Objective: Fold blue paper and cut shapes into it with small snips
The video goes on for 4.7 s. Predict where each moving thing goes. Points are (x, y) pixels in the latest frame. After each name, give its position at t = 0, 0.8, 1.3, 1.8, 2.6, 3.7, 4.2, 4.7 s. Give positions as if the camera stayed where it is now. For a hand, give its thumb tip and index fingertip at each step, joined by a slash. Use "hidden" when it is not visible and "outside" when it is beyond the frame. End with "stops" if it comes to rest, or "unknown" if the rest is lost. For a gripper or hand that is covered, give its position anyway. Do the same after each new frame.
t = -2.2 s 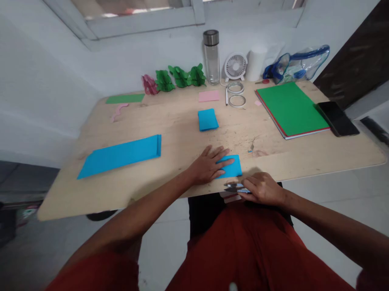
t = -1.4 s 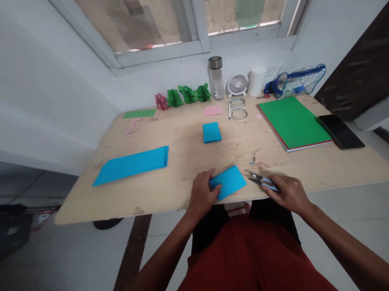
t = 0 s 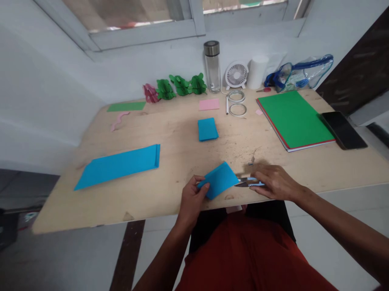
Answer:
small blue-handled snips: (250, 183) (239, 192) (234, 193) (234, 196) (237, 201) (249, 187) (258, 180) (248, 181)
left hand: (210, 184)/(205, 181) (215, 187)/(224, 174) (216, 188)/(225, 174) (217, 188)/(224, 173) (216, 186)/(224, 171) (205, 188)/(206, 178) (204, 188)/(203, 185) (203, 190)/(202, 187)
right hand: (252, 188)/(251, 181) (240, 198)/(242, 190) (234, 199)/(240, 192) (233, 201)/(236, 194) (237, 206)/(241, 201) (248, 193)/(249, 190) (260, 186)/(258, 179) (250, 187)/(248, 178)

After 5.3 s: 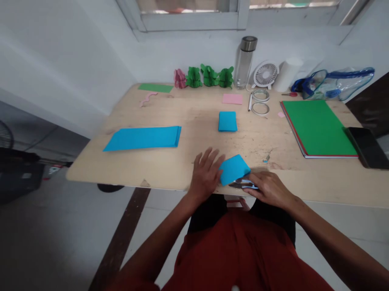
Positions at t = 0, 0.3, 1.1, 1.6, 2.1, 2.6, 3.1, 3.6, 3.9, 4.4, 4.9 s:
small blue-handled snips: (245, 184) (244, 185) (236, 191) (258, 180) (251, 183) stops
left hand: (222, 171)/(225, 157) (227, 177)/(232, 162) (227, 177)/(232, 162) (218, 171)/(215, 166) (213, 173)/(215, 169) (218, 177)/(217, 172) (219, 175)/(217, 174) (220, 175)/(218, 175) (216, 180)/(218, 170) (219, 183)/(217, 171) (225, 174)/(219, 162)
right hand: (245, 189)/(244, 182) (244, 190)/(243, 183) (237, 195)/(242, 191) (258, 185)/(259, 181) (252, 187)/(255, 184) stops

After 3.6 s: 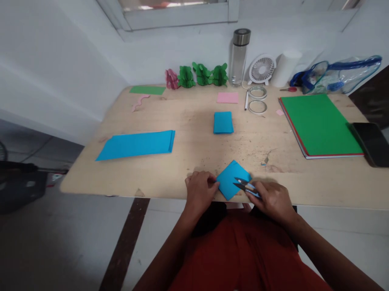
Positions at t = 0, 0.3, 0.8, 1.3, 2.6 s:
small blue-handled snips: (248, 188) (248, 187) (248, 187) (248, 188) (244, 195)
left hand: (217, 182)/(215, 182) (212, 188)/(214, 177) (214, 193)/(213, 179) (221, 182)/(215, 167) (223, 180)/(228, 166)
right hand: (249, 193)/(251, 185) (250, 192)/(251, 185) (249, 192)/(253, 190) (250, 193)/(252, 188) (245, 200)/(246, 193)

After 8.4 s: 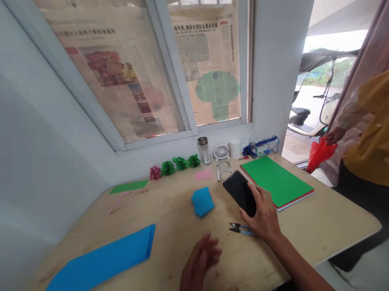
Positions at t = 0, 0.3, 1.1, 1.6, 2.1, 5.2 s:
black smartphone: (241, 192) (236, 200) (223, 206) (219, 207) (220, 208) (276, 197)
long blue paper strip: (102, 260) (102, 260) (102, 260) (102, 260) (102, 260) (124, 262)
left hand: (204, 247)/(205, 230) (228, 205)/(226, 197) (211, 203)/(213, 201) (209, 205)/(212, 202) (212, 202)/(215, 203) (159, 269)/(162, 256)
right hand: (243, 207)/(249, 184) (239, 214)/(242, 189) (234, 209)/(232, 202) (232, 212)/(231, 205) (238, 218)/(236, 208) (299, 233)/(291, 223)

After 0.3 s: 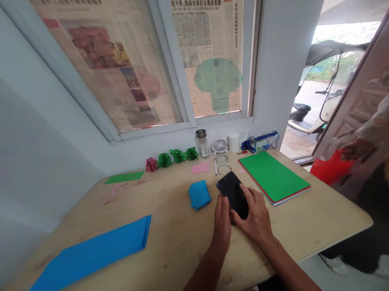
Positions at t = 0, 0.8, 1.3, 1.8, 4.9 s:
black smartphone: (233, 195) (219, 200) (216, 201) (217, 202) (273, 193)
long blue paper strip: (94, 253) (94, 253) (94, 253) (94, 253) (118, 252)
left hand: (225, 200)/(223, 191) (208, 197)/(210, 195) (206, 198)/(208, 196) (208, 196)/(212, 197) (154, 259)/(157, 246)
right hand: (236, 208)/(240, 185) (231, 204)/(229, 196) (228, 206)/(228, 199) (235, 213)/(233, 202) (293, 228)/(287, 218)

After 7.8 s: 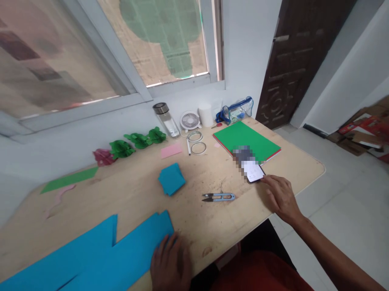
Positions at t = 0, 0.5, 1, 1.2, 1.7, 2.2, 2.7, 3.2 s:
long blue paper strip: (120, 259) (128, 250) stops
right hand: (269, 192)/(262, 180) (262, 169)/(258, 156) (266, 167)/(261, 155) (265, 171)/(262, 158) (265, 167)/(260, 154) (261, 167)/(256, 154) (256, 162)/(249, 150) (259, 161)/(254, 147)

